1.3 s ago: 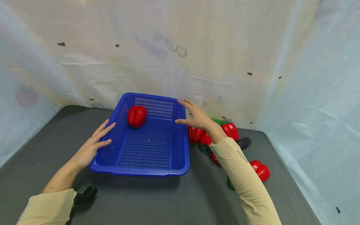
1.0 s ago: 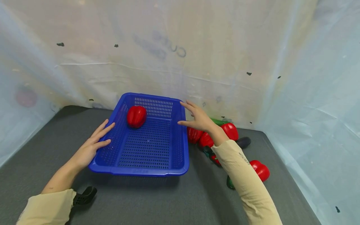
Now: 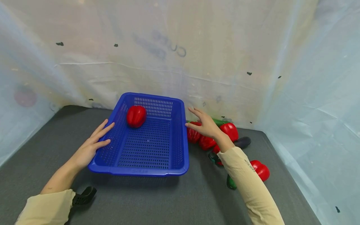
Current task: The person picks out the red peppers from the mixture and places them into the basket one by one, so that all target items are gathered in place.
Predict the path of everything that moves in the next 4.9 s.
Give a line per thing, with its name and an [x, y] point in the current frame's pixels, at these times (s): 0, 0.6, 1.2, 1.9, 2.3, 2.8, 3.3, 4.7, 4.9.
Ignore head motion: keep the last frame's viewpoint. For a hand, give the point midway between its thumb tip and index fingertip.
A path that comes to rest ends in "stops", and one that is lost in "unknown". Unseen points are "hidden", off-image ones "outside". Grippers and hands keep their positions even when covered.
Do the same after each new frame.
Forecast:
red bell pepper: [194, 133] [194, 133] [194, 133] [195, 131] [195, 130] [195, 125] [196, 121] [195, 107] [193, 104]
right hand: [184, 116] [187, 123] [187, 129] [189, 132] [189, 131] [190, 126] [192, 122] [190, 108] [189, 106]

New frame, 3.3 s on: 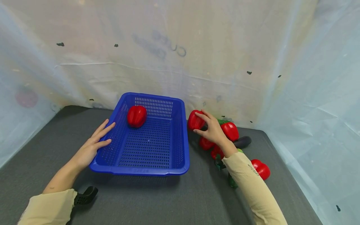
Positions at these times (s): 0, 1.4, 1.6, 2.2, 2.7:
red bell pepper: [196, 121] [195, 107] [194, 104] [188, 100] [180, 100]
right hand: [192, 122] [190, 108] [189, 105] [182, 101] [175, 100]

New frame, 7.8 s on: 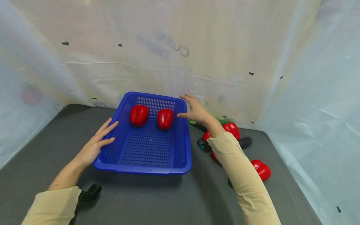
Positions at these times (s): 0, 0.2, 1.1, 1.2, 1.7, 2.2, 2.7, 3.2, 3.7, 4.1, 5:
right hand: [175, 105] [178, 106] [191, 115] [192, 116] unknown

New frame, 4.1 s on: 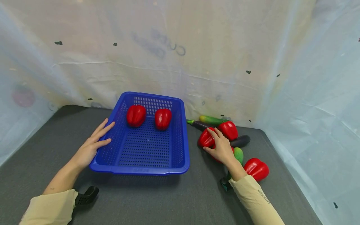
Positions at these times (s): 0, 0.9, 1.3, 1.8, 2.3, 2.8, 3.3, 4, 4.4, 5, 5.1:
red bell pepper: [208, 137] [206, 137] [206, 136] [204, 133] [203, 125] [202, 119] [198, 113] [187, 109] [181, 108] [166, 107] [163, 107]
right hand: [203, 139] [201, 140] [201, 138] [199, 135] [199, 128] [198, 123] [194, 117] [182, 113] [176, 111] [160, 110] [158, 110]

